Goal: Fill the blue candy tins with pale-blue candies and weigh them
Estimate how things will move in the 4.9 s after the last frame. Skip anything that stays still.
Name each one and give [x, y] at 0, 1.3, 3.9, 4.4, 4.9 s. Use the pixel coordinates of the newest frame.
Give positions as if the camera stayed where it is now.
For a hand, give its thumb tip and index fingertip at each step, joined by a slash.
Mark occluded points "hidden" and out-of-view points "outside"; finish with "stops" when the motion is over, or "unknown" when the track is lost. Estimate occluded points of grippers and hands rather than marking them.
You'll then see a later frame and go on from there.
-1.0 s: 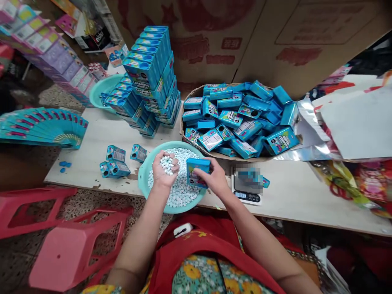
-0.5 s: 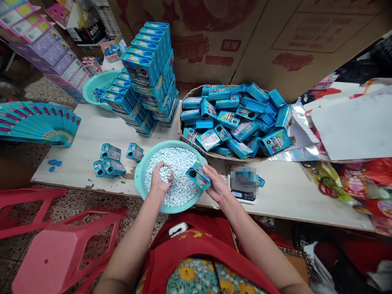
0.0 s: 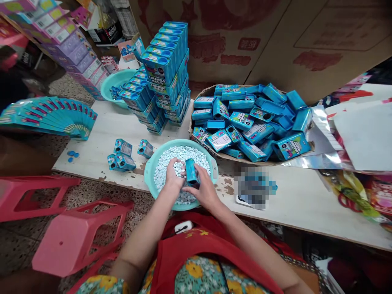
left hand: [179, 157]/[179, 163] [179, 149]/[180, 154] [173, 155]/[175, 160] [180, 144]/[178, 147] [180, 145]/[179, 148]
right hand: [183, 192]/[193, 165] [187, 178]/[191, 169] [172, 179]/[174, 170] [187, 171]/[190, 161] [188, 170]/[192, 161]

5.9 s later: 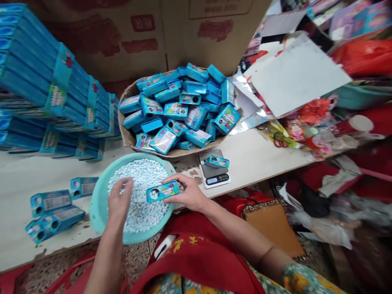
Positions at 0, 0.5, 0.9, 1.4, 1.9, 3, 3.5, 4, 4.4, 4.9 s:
blue candy tin: [163, 192] [228, 203] [230, 197] [207, 177] [167, 182] [144, 194] [162, 189] [223, 161] stops
blue candy tin: [217, 163] [217, 163] [209, 163] [32, 188] [62, 177] stops
blue candy tin: [152, 125] [152, 125] [152, 125] [152, 125] [152, 125] [152, 125] [152, 125] [152, 125] [141, 161] [172, 191]
left hand: [127, 181]/[128, 181] [207, 163]/[209, 158] [207, 169]/[205, 158] [38, 188]/[5, 195] [66, 180]/[58, 178] [89, 186]/[104, 194] [121, 175]/[122, 181] [153, 129]/[151, 119] [128, 167]/[133, 164] [130, 184]/[123, 179]
right hand: [163, 205]/[163, 184] [230, 209]/[231, 197] [230, 202]/[232, 191] [204, 183]/[208, 171] [160, 192]/[162, 176] [137, 203]/[137, 190] [159, 198]/[160, 181] [223, 163]/[229, 154] [191, 177]/[195, 163] [165, 204]/[168, 186]

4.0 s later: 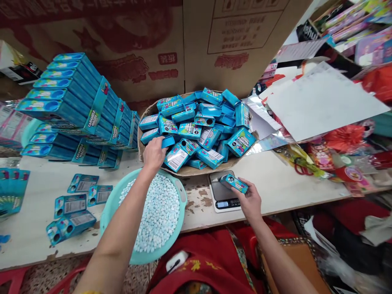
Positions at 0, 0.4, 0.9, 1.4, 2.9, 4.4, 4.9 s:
blue candy tin: [167, 142] [152, 177] [179, 214] [170, 210] [153, 212] [156, 208] [149, 214]
left hand: [167, 147]/[166, 138] [141, 183]/[145, 180] [140, 198]/[134, 192] [148, 196]/[147, 199] [117, 198]/[124, 199] [128, 199]/[134, 203] [110, 203]/[113, 207]
right hand: [235, 188]/[242, 179] [201, 202]/[205, 188] [172, 229]/[176, 208] [164, 221]/[168, 206] [144, 220]/[143, 209] [153, 215]/[153, 204] [142, 225]/[142, 212]

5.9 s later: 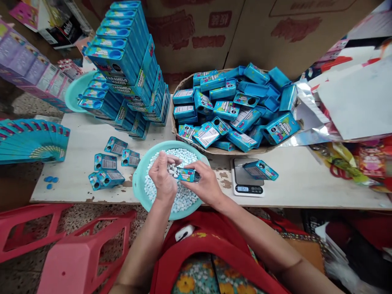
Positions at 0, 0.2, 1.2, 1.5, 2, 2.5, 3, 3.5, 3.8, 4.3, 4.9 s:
blue candy tin: [261, 170] [261, 170] [261, 170] [261, 170] [267, 169] [225, 174] [199, 172] [191, 167] [128, 139] [143, 144] [140, 149]
blue candy tin: [186, 175] [184, 175] [192, 180] [284, 195] [297, 180] [289, 183] [289, 183] [289, 183] [289, 178] [289, 177] [255, 169]
left hand: [161, 153]/[172, 164] [161, 154]/[172, 163] [170, 154]/[175, 154] [228, 156]/[226, 158] [267, 170]/[273, 163] [202, 148]/[219, 154] [180, 159]/[183, 161] [187, 175]/[189, 160] [145, 144]/[134, 137] [164, 151]/[162, 149] [183, 159]/[183, 160]
right hand: [183, 180]/[184, 170] [182, 180]/[183, 169] [194, 189]/[196, 174] [289, 200]/[297, 190] [298, 181]/[314, 182] [225, 181]/[230, 169] [192, 180]/[198, 172] [199, 178]/[205, 157] [281, 179]/[305, 174] [295, 183]/[305, 179] [292, 181]/[294, 177]

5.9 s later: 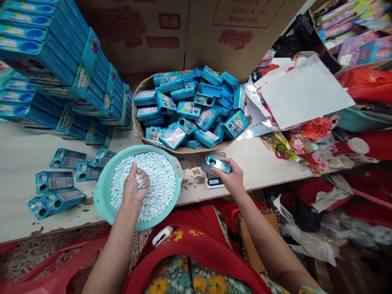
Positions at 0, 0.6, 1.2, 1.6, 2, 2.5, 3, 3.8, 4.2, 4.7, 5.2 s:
blue candy tin: [216, 166] [160, 182] [161, 179] [79, 197] [8, 221] stops
blue candy tin: [186, 127] [186, 127] [186, 127] [186, 127] [189, 123] [170, 172] [172, 174] [168, 175] [168, 174] [168, 175] [145, 190]
left hand: [136, 162]/[138, 172] [119, 162]/[131, 174] [147, 193]/[151, 172] [73, 210]/[54, 207] [15, 226]/outside [145, 173]/[137, 171] [136, 181]/[136, 180] outside/[0, 226] [50, 199]/[58, 195] [147, 174]/[146, 175] [111, 173]/[116, 175]
right hand: [209, 168]/[216, 161] [153, 191]/[157, 179] [150, 187]/[153, 175] [174, 144]/[178, 125] [185, 127]/[189, 115] [168, 170]/[169, 162] [163, 173]/[168, 166] [158, 174]/[165, 167] [158, 174]/[166, 166] [158, 178]/[164, 168] [138, 198]/[137, 185]

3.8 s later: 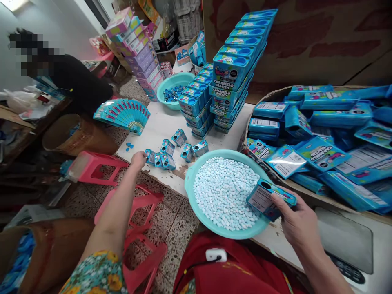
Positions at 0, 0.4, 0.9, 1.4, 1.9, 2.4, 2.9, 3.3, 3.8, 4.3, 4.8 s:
blue candy tin: [271, 200] [275, 199] [279, 201] [246, 200] [251, 196] [253, 195] [253, 193] [277, 196] [258, 195] [250, 196] [255, 192]
left hand: [146, 159]/[147, 157] [174, 158]/[175, 157] [239, 181]/[235, 180] [240, 169]/[236, 171] [246, 163]/[240, 168] [246, 165]/[247, 178] [236, 163]/[241, 171] [234, 180]/[228, 175] [238, 170]/[236, 175] [240, 162]/[238, 170] [243, 164]/[243, 173]
right hand: [272, 194]/[274, 189] [275, 196]/[279, 190] [277, 201]/[282, 192] [241, 203]/[246, 191] [245, 200]/[250, 188] [246, 200]/[250, 188] [250, 200]/[255, 188] [272, 199]/[278, 186] [255, 201]/[259, 189] [244, 198]/[249, 188] [248, 199]/[254, 188]

